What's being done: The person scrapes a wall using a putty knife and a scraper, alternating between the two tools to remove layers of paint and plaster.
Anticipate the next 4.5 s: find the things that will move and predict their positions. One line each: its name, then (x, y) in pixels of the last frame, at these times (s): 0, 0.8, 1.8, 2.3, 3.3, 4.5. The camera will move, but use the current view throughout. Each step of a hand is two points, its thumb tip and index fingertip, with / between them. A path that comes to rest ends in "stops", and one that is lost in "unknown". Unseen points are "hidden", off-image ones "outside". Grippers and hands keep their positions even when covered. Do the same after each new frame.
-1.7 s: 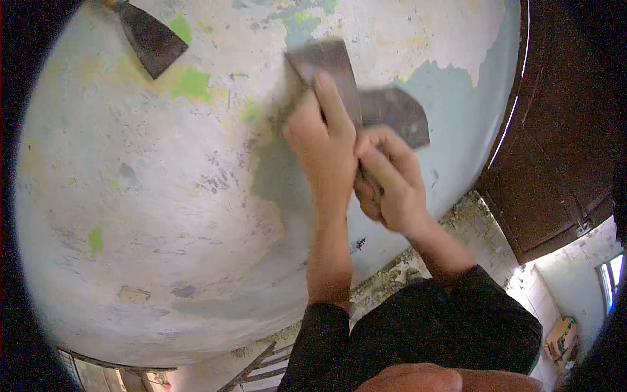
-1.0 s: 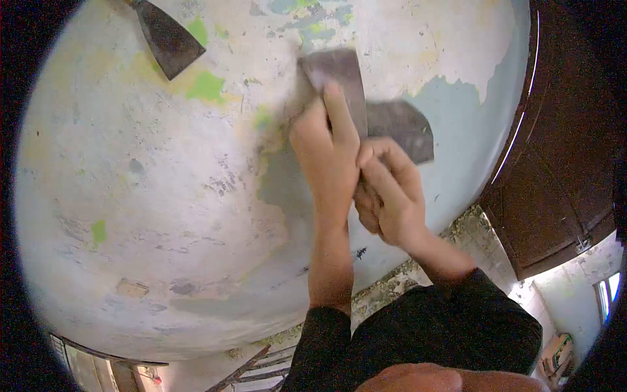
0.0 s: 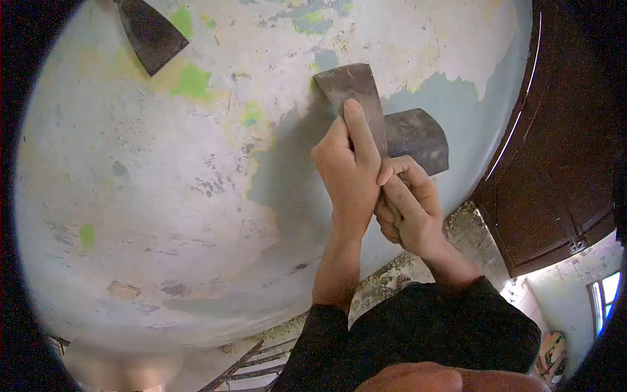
wooden-handled putty knife: (372, 137) (348, 170) (350, 234) (326, 274) (375, 286) (465, 221)
flat rectangular metal scraper: (408, 142) (386, 170) (369, 244) (330, 302) (371, 304) (476, 234)
left hand: (357, 102)/(360, 142) (326, 153)/(337, 176) (339, 229)/(340, 245) (324, 282)/(321, 282) (363, 281)/(356, 291) (454, 218)/(451, 233)
right hand: (392, 177)/(382, 183) (367, 211)/(358, 217) (365, 270)/(357, 255) (342, 297)/(341, 279) (386, 301)/(386, 287) (470, 241)/(471, 234)

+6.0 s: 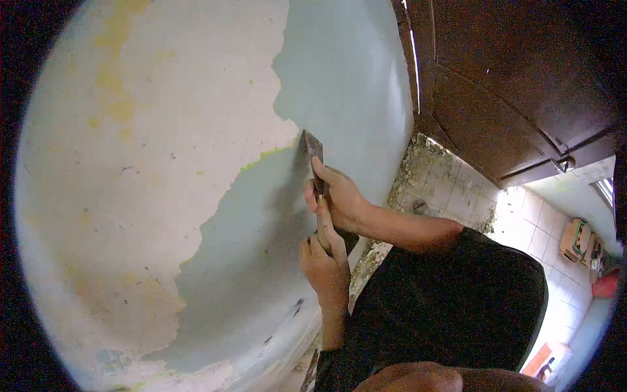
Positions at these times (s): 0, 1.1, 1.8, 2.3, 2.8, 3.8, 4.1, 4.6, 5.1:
wooden-handled putty knife: (319, 184) (319, 181) (321, 182) (319, 178) (315, 153) (312, 171) (310, 169) (331, 173) (321, 172)
flat rectangular metal scraper: (348, 240) hidden hidden (356, 236) (353, 217) (361, 230) (359, 227) (366, 229) hidden
left hand: (332, 231)/(324, 240) (337, 221)/(329, 233) (343, 225)/(333, 235) (341, 219)/(335, 230) (335, 199)/(331, 206) (348, 213)/(342, 222) (345, 209)/(339, 217) (350, 215)/(346, 222) (343, 216)/(335, 229)
right hand: (317, 157)/(309, 180) (317, 150)/(320, 178) (314, 150)/(320, 177) (309, 142)/(320, 173) (306, 123)/(323, 160) (298, 140)/(301, 167) (297, 134)/(301, 161) (324, 140)/(319, 154) (312, 140)/(316, 170)

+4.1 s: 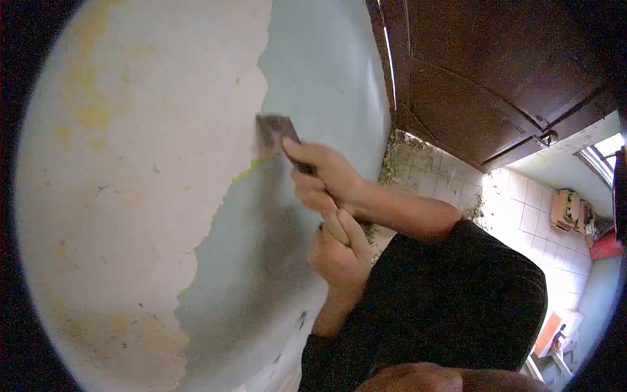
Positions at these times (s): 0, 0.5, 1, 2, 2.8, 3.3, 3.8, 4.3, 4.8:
wooden-handled putty knife: (308, 171) (326, 174) (317, 174) (322, 159) (323, 164) (321, 165) (317, 160) (313, 172) (311, 162)
flat rectangular metal scraper: (365, 226) (370, 229) hidden hidden (370, 214) (370, 214) (365, 207) (370, 217) (364, 208)
left hand: (349, 210)/(342, 220) (352, 216)/(348, 225) (348, 217)/(340, 233) (353, 202)/(347, 212) (356, 203)/(351, 214) (355, 202)/(353, 215) (355, 202)/(352, 212) (355, 208)/(353, 214) (350, 204)/(347, 211)
right hand: (290, 135)/(298, 163) (316, 140)/(312, 156) (304, 141)/(313, 172) (306, 127)/(309, 155) (306, 122)/(306, 147) (305, 126)/(304, 155) (298, 116)/(302, 149) (295, 131)/(294, 163) (284, 118)/(280, 145)

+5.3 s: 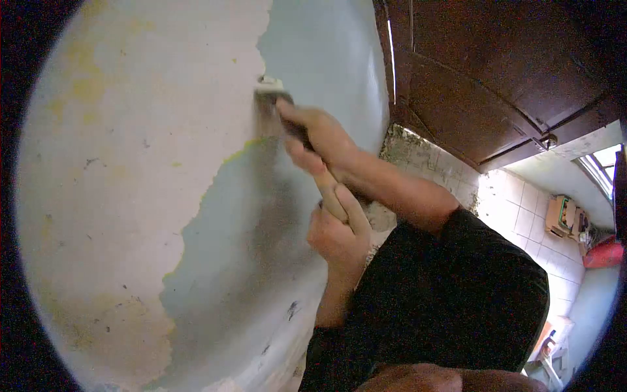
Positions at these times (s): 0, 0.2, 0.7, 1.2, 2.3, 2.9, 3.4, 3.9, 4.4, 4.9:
wooden-handled putty knife: (306, 147) (309, 139) (307, 111) (314, 128) (314, 106) (317, 97) (355, 146) (397, 156) (384, 106) (332, 104)
flat rectangular metal scraper: (362, 199) (361, 193) (356, 176) (367, 181) (374, 157) (384, 139) (402, 192) (436, 199) (430, 137) (394, 116)
left hand: (342, 185)/(343, 196) (345, 177)/(344, 193) (338, 163)/(339, 178) (347, 162)/(348, 180) (354, 148)/(355, 154) (361, 137)/(358, 144) (376, 188)/(370, 198) (405, 195)/(403, 202) (404, 136)/(393, 133) (362, 125)/(376, 144)
right hand: (281, 91)/(290, 131) (285, 92)/(298, 133) (294, 62)/(296, 96) (289, 77)/(303, 111) (290, 57)/(297, 91) (291, 52)/(296, 84) (348, 121)/(338, 136) (407, 158)/(398, 130) (384, 104)/(370, 90) (317, 97)/(301, 89)

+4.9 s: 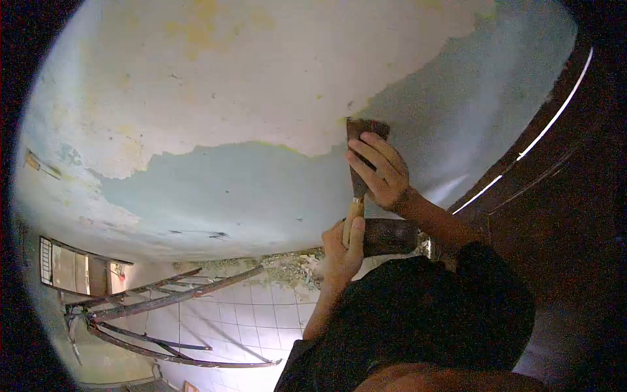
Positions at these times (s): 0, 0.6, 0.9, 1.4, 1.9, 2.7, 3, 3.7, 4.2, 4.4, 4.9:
wooden-handled putty knife: (360, 184) (355, 191) (353, 177) (351, 184) (329, 192) (299, 186) (303, 185) (301, 181) (307, 180) (314, 179) (299, 178)
flat rectangular metal scraper: (384, 237) (378, 229) (376, 216) (369, 224) (342, 234) (291, 241) (291, 242) (290, 241) (295, 241) (300, 242) (295, 233)
left hand: (358, 217)/(355, 234) (351, 219)/(354, 223) (348, 208)/(351, 220) (340, 214)/(342, 221) (318, 224)/(314, 238) (282, 219)/(280, 214) (288, 213)/(292, 199) (287, 209)/(292, 190) (283, 210)/(292, 196) (295, 213)/(303, 193) (269, 204)/(273, 212)
right hand: (358, 169)/(349, 156) (355, 165)/(348, 155) (355, 155)/(346, 143) (357, 159)/(352, 145) (338, 177)/(332, 155) (316, 167)/(328, 147) (321, 165)/(335, 147) (324, 164)/(338, 139) (332, 164)/(348, 136) (337, 164)/(348, 135) (407, 177)/(419, 149)

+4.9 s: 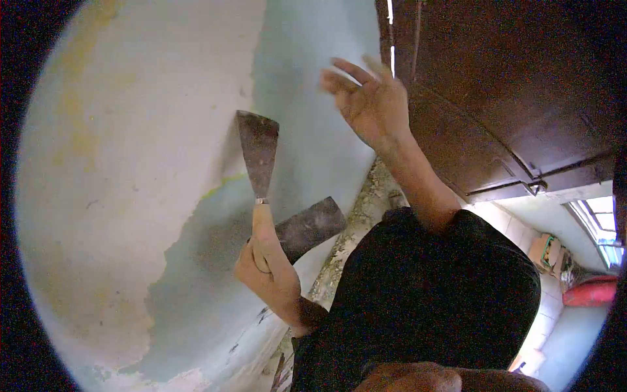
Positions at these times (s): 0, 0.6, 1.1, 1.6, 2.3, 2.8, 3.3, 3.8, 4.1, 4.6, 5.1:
wooden-handled putty knife: (261, 186) (328, 163) (351, 170) (317, 233) (308, 188) (310, 149) (299, 151) (293, 156) (301, 155) (290, 160) (288, 161)
flat rectangular metal scraper: (306, 229) (359, 202) (360, 216) (326, 248) (305, 192) (282, 149) (292, 153) (302, 158) (311, 155) (305, 161) (301, 162)
left hand: (262, 229)/(272, 236) (329, 206)/(331, 217) (354, 216)/(344, 223) (313, 242)/(311, 244) (306, 199)/(290, 200) (305, 161)/(276, 162) (305, 160)/(275, 163) (302, 160)/(274, 166) (305, 158)/(275, 164) (286, 167)/(260, 175) (289, 169)/(261, 174)
right hand: (332, 95)/(319, 73) (370, 90)/(345, 102) (350, 158)/(341, 160) (316, 237)/(320, 235) (334, 183)/(321, 188) (334, 141)/(322, 141) (325, 141)/(303, 140) (322, 143)/(302, 143) (324, 145)/(304, 144) (307, 146)/(289, 145) (314, 149)/(298, 147)

